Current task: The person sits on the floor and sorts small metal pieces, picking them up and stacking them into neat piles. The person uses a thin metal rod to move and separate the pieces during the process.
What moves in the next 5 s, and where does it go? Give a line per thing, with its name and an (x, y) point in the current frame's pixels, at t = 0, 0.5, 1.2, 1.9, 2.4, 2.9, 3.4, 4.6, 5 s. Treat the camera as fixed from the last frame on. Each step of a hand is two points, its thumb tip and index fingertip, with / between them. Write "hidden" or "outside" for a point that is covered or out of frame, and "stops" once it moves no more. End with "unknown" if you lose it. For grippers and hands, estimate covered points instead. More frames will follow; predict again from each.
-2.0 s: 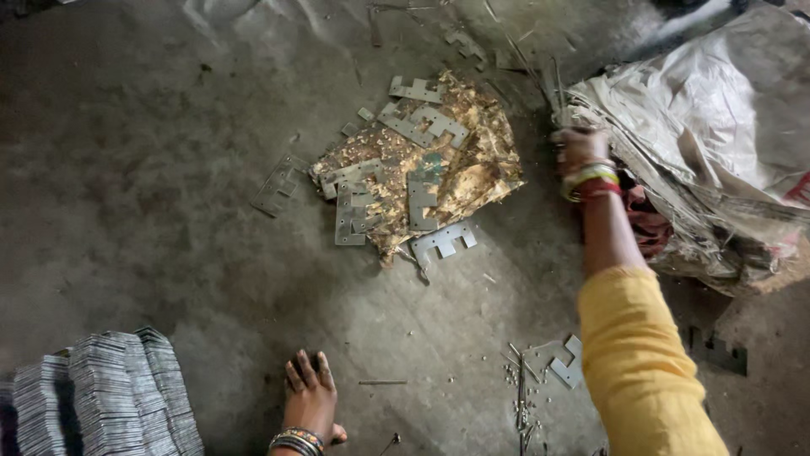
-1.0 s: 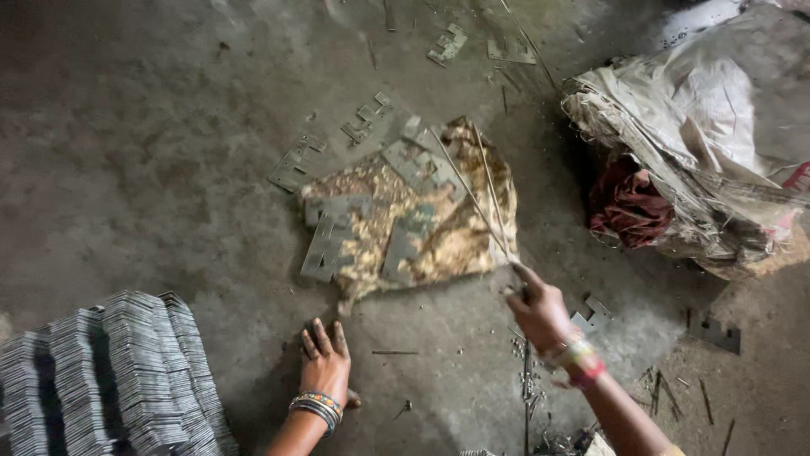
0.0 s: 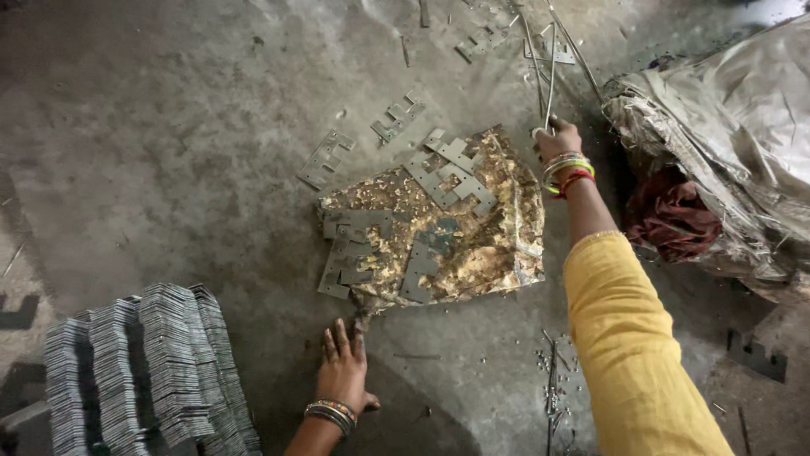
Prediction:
worn brown paper bag: (437, 228) (437, 228) (444, 240) (442, 282) (492, 236) (407, 315) (421, 305) outside outside
thin two-pronged hooked metal rod: (545, 76) (527, 116) (546, 230) (548, 269) (651, 342) (488, 255) (434, 280) (486, 226) (546, 317)
left hand: (378, 409)/(354, 329) (379, 415)/(355, 330) (475, 283)/(478, 262) (437, 292)/(446, 289) (577, 106)/(557, 116) (388, 399)/(402, 358) (403, 353)/(392, 332) outside outside
right hand: (532, 132)/(545, 114) (520, 177)/(533, 158) (558, 329)/(571, 291) (574, 355)/(579, 320) (634, 382)/(653, 336) (513, 334)/(519, 287) (474, 357)/(475, 320) (510, 291)/(519, 259) (586, 398)/(591, 354)

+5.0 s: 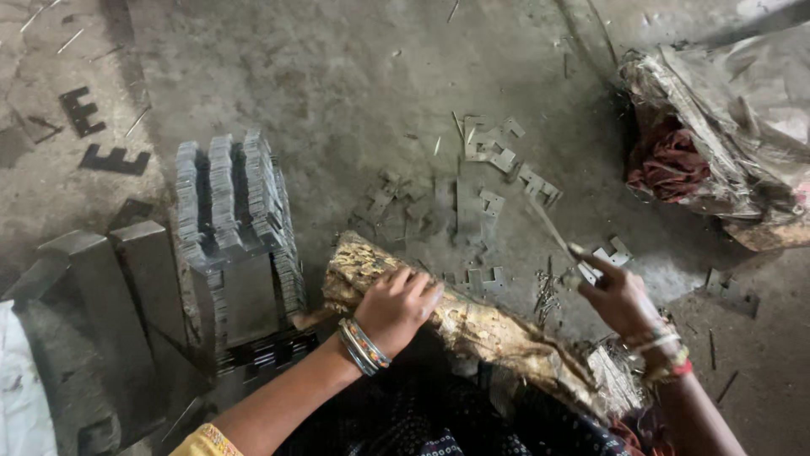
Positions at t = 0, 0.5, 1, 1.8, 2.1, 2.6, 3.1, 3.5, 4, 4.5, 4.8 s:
worn brown paper bag: (462, 323) (456, 303) (462, 306) outside (561, 114) stops
thin two-pronged hooked metal rod: (544, 219) (544, 211) (535, 126) (671, 172) (617, 192) (543, 250) (687, 361) (756, 332) (778, 368) (723, 357) (673, 332)
left hand: (428, 300)/(436, 284) (413, 291)/(428, 271) (411, 292)/(426, 273) (463, 21)/outside (412, 148)/(482, 103) (305, 298)/(316, 228) (364, 338)/(393, 269) (359, 348)/(390, 286) (359, 349)/(380, 297) (362, 356)/(382, 305) (361, 361)/(380, 309)
right hand: (572, 280)/(580, 253) (565, 290)/(576, 264) (531, 196)/(545, 175) (620, 290)/(649, 272) (591, 303)/(613, 279) (549, 359)/(554, 327) (636, 433)/(650, 415) (674, 405)/(692, 392) (712, 448)/(731, 430) (647, 449)/(669, 431) (632, 439)/(651, 419)

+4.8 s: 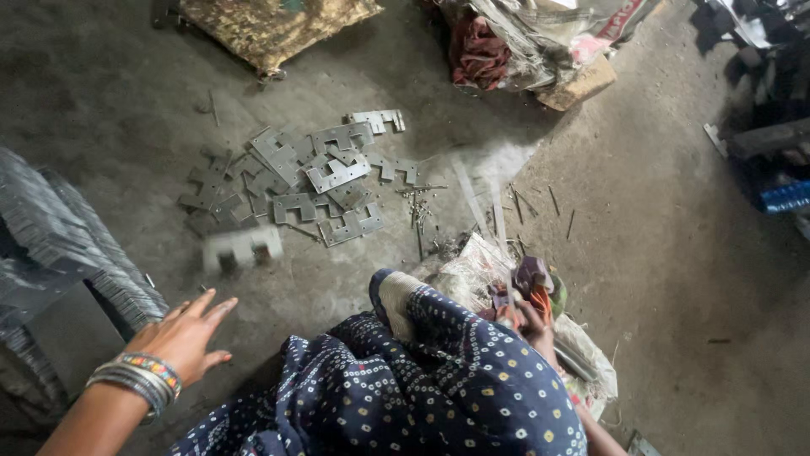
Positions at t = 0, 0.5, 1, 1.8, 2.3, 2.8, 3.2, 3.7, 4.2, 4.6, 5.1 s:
thin two-pronged hooked metal rod: (487, 213) (450, 174) (414, 152) stops
bunch of notched metal hinge plates: hidden hidden hidden hidden hidden (309, 276) (310, 288) (294, 268) (309, 268) (300, 276) (291, 281)
left hand: (227, 362)/(232, 301) (252, 346)/(243, 330) (274, 373)/(246, 343) (258, 319)/(243, 306) (272, 308)/(254, 296) (298, 270)/(278, 257) (285, 261)/(278, 258) (287, 268)/(288, 249) (293, 266)/(293, 245) (261, 251)/(302, 252) (248, 265)/(290, 258)
right hand: (507, 314)/(516, 292) (500, 260)/(501, 244) (386, 232)/(379, 212) (358, 258)/(348, 236) (419, 213)/(414, 208) (332, 217)/(331, 196) (343, 226)/(334, 214) (400, 191)/(410, 171) (323, 227)/(319, 215) (327, 233)/(312, 217) (342, 164)/(324, 147)

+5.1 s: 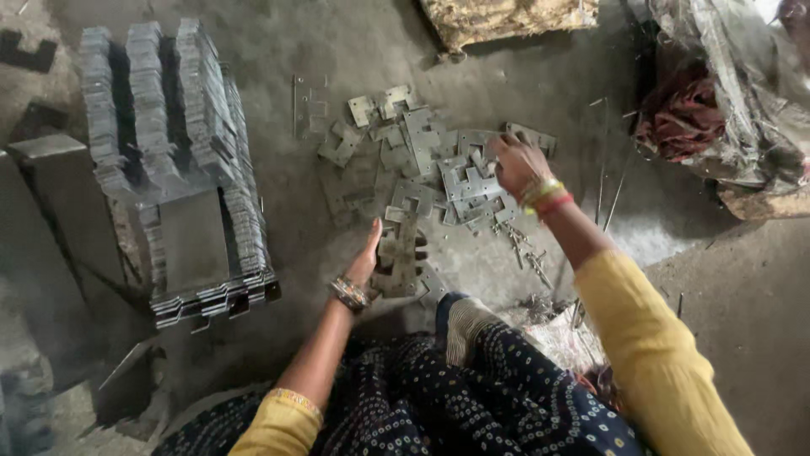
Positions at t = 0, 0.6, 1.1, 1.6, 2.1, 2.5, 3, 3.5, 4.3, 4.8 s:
bunch of notched metal hinge plates: (400, 253) (410, 246) (408, 237) (397, 228) (400, 221) (391, 223) (398, 227) (387, 235) (378, 245) (391, 241)
left hand: (373, 222)/(406, 231) (391, 227)/(413, 224) (388, 213)/(399, 206) (368, 201)/(402, 210) (368, 198)/(407, 205) (363, 206)/(375, 203) (392, 231)/(396, 221) (372, 226)/(381, 218) (356, 225)/(365, 225) (360, 212)/(370, 204)
right hand: (499, 164)/(490, 141) (516, 160)/(511, 134) (528, 154)/(525, 147) (505, 167)/(484, 142) (480, 201)/(476, 173) (475, 195)/(460, 172) (461, 203)/(474, 185) (465, 199)/(474, 179) (482, 189)/(495, 167) (463, 215)/(465, 186)

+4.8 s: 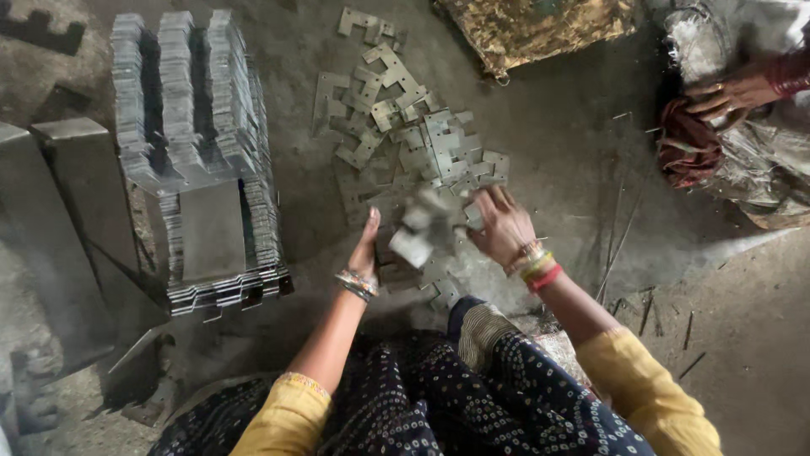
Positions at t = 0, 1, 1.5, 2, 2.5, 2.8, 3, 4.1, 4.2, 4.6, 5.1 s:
bunch of notched metal hinge plates: (400, 247) (390, 237) (382, 239) (383, 237) (379, 230) (390, 238) (389, 245) (376, 238) (380, 240) (366, 240) (371, 240)
left hand: (371, 217)/(381, 209) (382, 227)/(391, 224) (361, 234)/(372, 226) (372, 231)/(391, 230) (361, 226)/(382, 224) (358, 223)/(384, 225) (371, 229)/(389, 231) (351, 222)/(372, 224) (348, 224)/(372, 223) (337, 228)/(365, 225) (349, 223)/(375, 227)
right hand: (475, 226)/(478, 198) (494, 190)/(510, 177) (453, 160)/(471, 139) (467, 181)/(468, 164) (475, 182)/(489, 163) (466, 176)/(465, 143) (477, 163)/(487, 145) (423, 197)/(440, 177) (420, 186)/(438, 165) (434, 179)/(442, 167) (464, 184)/(442, 164)

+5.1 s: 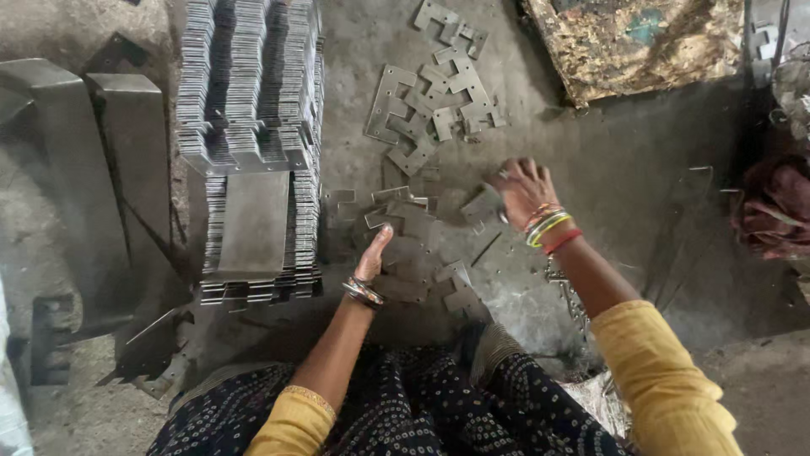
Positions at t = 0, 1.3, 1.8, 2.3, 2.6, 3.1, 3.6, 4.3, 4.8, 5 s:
bunch of notched metal hinge plates: (405, 244) (465, 258) (442, 279) (387, 188) (323, 171) (284, 155) (289, 143) (246, 155) stops
left hand: (386, 224)/(410, 231) (432, 229)/(443, 224) (418, 242)/(442, 238) (406, 228)/(396, 179) (279, 197)/(297, 164) (262, 224)/(213, 90) (268, 196)/(220, 101) (220, 178)/(200, 108) (426, 341)/(433, 330) (403, 419)/(407, 416)
right hand: (509, 204)/(490, 179) (497, 335)/(486, 332) (489, 288)/(491, 266) (495, 276)/(499, 239) (385, 213)/(402, 155) (330, 193)/(339, 144) (297, 189)/(331, 90) (471, 225)/(464, 200) (543, 339)/(520, 318) (513, 339)/(501, 330)

